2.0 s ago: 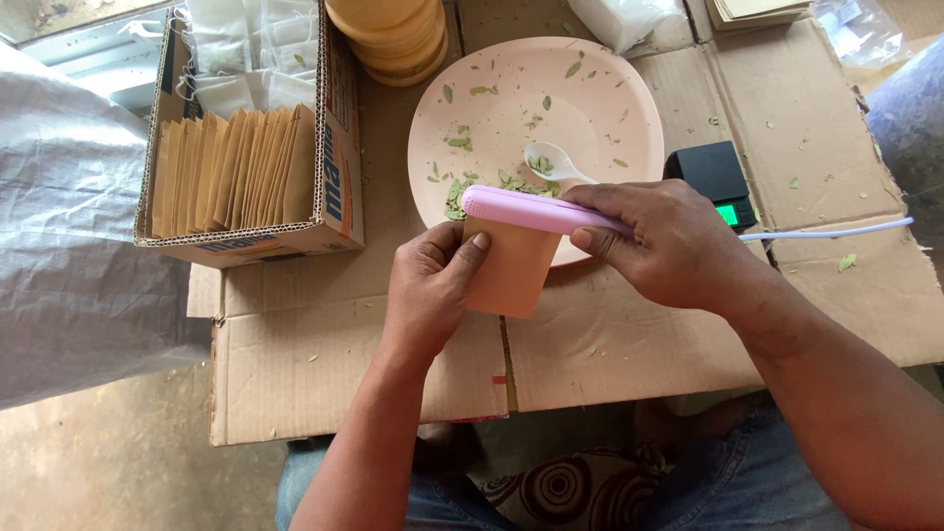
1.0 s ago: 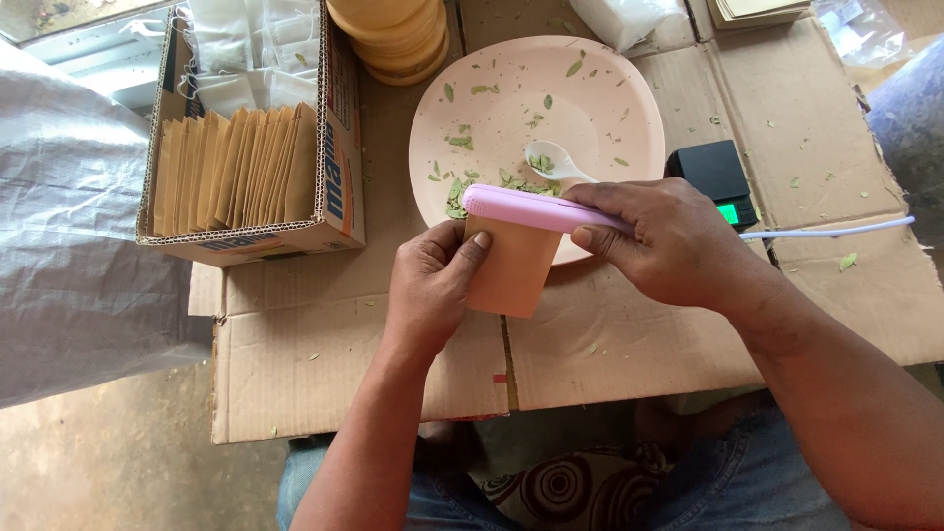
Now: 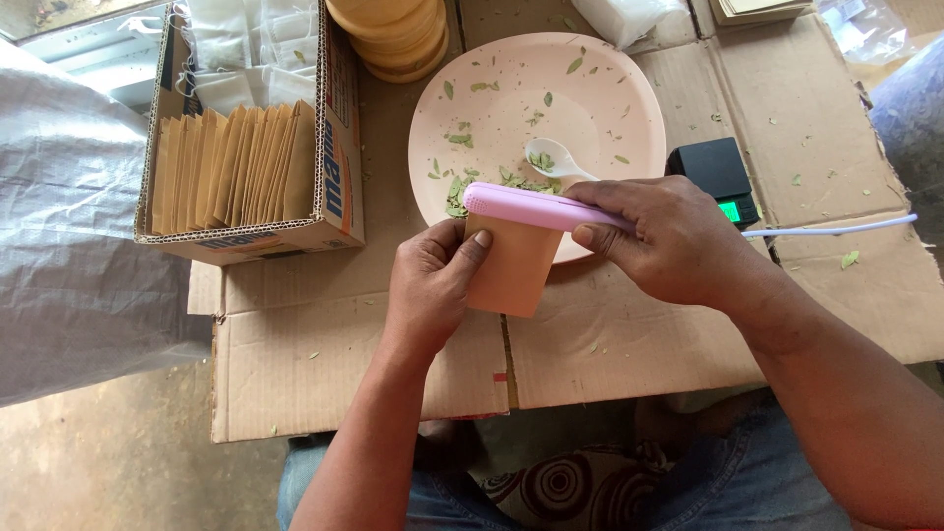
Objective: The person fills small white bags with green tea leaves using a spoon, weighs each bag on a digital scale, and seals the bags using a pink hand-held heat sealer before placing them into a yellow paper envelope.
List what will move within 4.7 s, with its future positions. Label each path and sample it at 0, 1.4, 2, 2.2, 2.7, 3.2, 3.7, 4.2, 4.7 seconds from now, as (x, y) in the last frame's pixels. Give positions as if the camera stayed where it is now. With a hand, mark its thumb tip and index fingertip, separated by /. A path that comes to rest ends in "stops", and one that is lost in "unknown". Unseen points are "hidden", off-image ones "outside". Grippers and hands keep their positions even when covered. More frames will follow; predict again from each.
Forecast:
pink hand-held heat sealer: (558, 212) (558, 214) (560, 214) (559, 214) (560, 214) (559, 213) (566, 170) (789, 103) (788, 114)
yellow-brown paper envelope: (510, 264) (511, 264) (512, 263) (512, 263) (511, 263) (512, 263) (512, 251) (497, 242) (478, 211)
left hand: (484, 233)/(497, 243) (489, 234)/(498, 241) (487, 234)/(495, 248) (487, 234)/(495, 248) (488, 234)/(497, 244) (487, 233)/(496, 244) (480, 237)/(488, 245) (470, 226)/(481, 232) (446, 209)/(455, 203)
right hand: (581, 232)/(562, 190) (575, 221)/(561, 198) (578, 221)/(561, 192) (578, 220)/(561, 193) (579, 222)/(562, 193) (578, 223)/(560, 195) (603, 210)/(591, 166) (798, 133)/(828, 102) (518, 249)/(522, 190)

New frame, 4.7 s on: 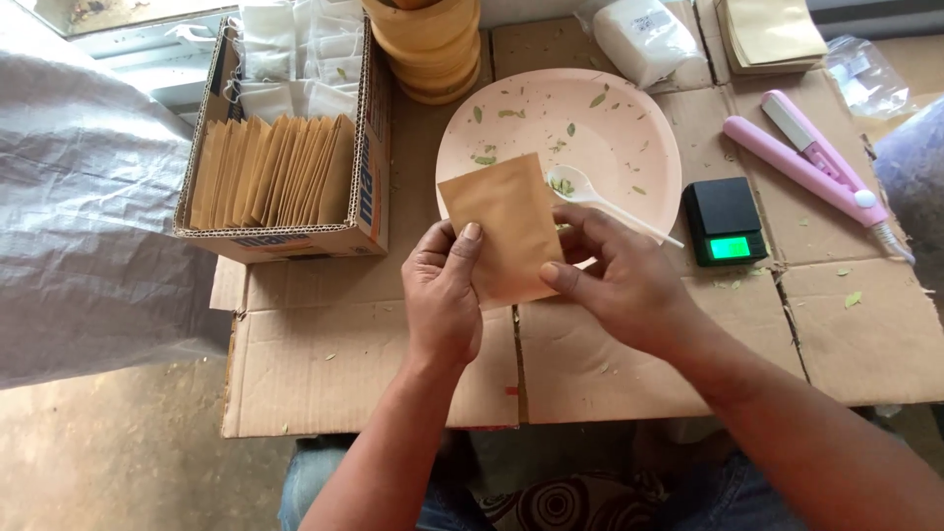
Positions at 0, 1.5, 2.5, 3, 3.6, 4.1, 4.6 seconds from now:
yellow-brown paper envelope: (503, 230) (290, 145) (307, 143) (325, 145) (341, 149) (347, 150) (352, 145)
left hand: (472, 226)/(481, 221) (234, 165)/(229, 147) (268, 164)/(263, 151) (300, 175)/(301, 169) (330, 201)/(330, 179) (338, 197)/(339, 186) (335, 178)/(341, 175)
right hand: (539, 268)/(546, 213) (569, 245)/(564, 192) (554, 254)/(549, 211) (553, 256)/(549, 213) (559, 261)/(546, 218) stops

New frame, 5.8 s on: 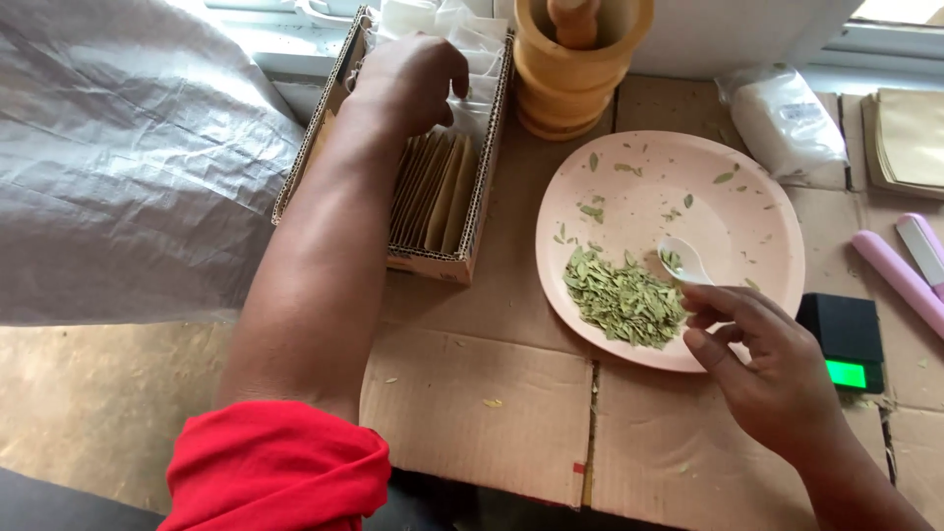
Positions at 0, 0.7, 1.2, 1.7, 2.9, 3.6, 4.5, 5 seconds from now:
small white tea bag: (472, 100) (477, 95) (469, 48) (633, 299) (689, 373) (831, 318) (870, 310) (864, 322)
left hand: (446, 109)/(463, 98) (433, 111)/(444, 102) (445, 26)/(463, 20) (629, 278)/(628, 255) (704, 385)/(697, 343) (663, 359)/(664, 335) (641, 343)/(639, 323) (637, 339)/(637, 322)
right hand: (690, 333)/(684, 290) (694, 332)/(687, 294) (695, 329)/(686, 295) (717, 343)/(724, 288) (707, 379)/(720, 328) (861, 323)/(894, 272) (910, 303)/(930, 254) outside

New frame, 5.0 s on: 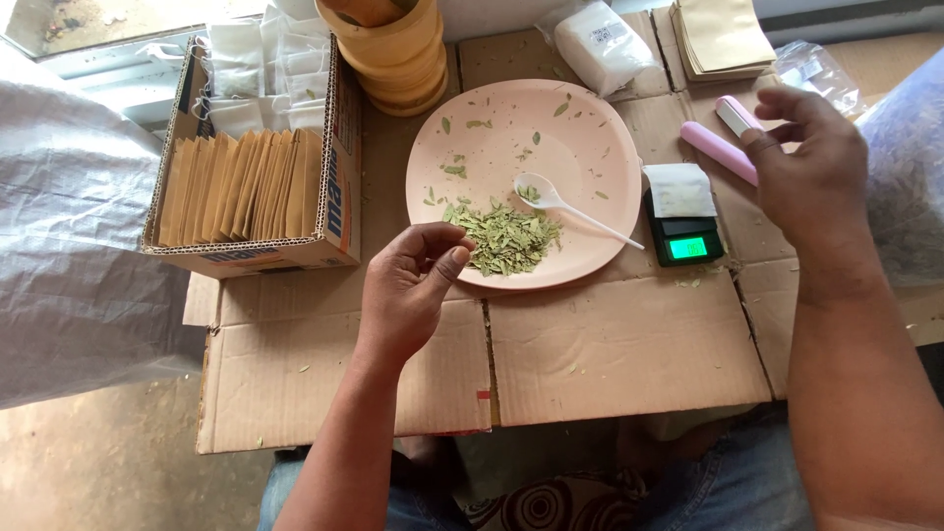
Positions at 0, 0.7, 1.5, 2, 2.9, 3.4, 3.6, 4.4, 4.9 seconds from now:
small white tea bag: (680, 192) (680, 192) (680, 192) (680, 192) (680, 192) (678, 193) (676, 191) (578, 190) (533, 242)
left hand: (465, 251)/(466, 238) (468, 252)/(467, 237) (468, 253)/(468, 239) (471, 255)/(470, 240) (471, 254)/(471, 242) (471, 254)/(471, 241) (471, 254)/(471, 241) (531, 247)/(512, 197) (525, 238)/(516, 247)
right hand: (748, 130)/(757, 96) (753, 132)/(760, 99) (749, 132)/(757, 101) (748, 132)/(756, 102) (741, 140)/(745, 117) (693, 160)/(705, 145) (690, 164)/(698, 150) (605, 191)/(612, 141) (551, 229)/(542, 198)

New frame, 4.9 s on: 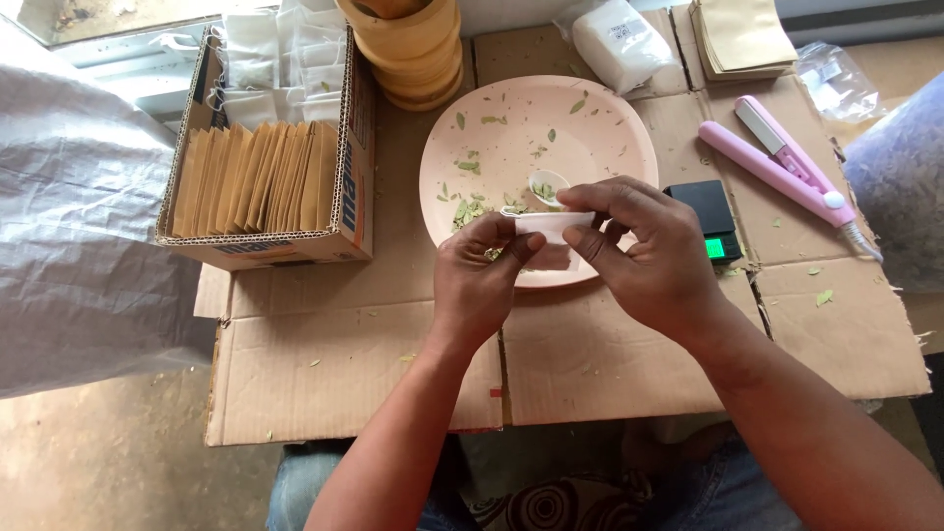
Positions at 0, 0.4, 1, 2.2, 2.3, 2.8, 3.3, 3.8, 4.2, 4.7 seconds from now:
small white tea bag: (549, 239) (543, 239) (490, 223) (523, 243) (523, 243) (511, 231) (488, 203) (535, 219) (585, 193) (707, 167)
white plastic spoon: (550, 187) (550, 187) (575, 198) (577, 194) (577, 192) (603, 168) (560, 193) (554, 186) stops
left hand: (541, 235)/(531, 244) (525, 233)/(532, 235) (475, 210)/(476, 212) (502, 229)/(510, 227) (501, 228)/(510, 225) (488, 221)/(501, 215) (466, 204)/(479, 201) (524, 225)/(535, 208) (525, 238)/(532, 215) (484, 245)/(491, 229)
right hand: (568, 226)/(560, 195) (561, 235)/(555, 213) (605, 214)/(602, 197) (630, 187)/(603, 178) (635, 186)/(603, 177) (650, 176)/(639, 156) (566, 212)/(568, 185) (569, 214)/(571, 206) (625, 187)/(623, 179) (743, 143)/(743, 151)

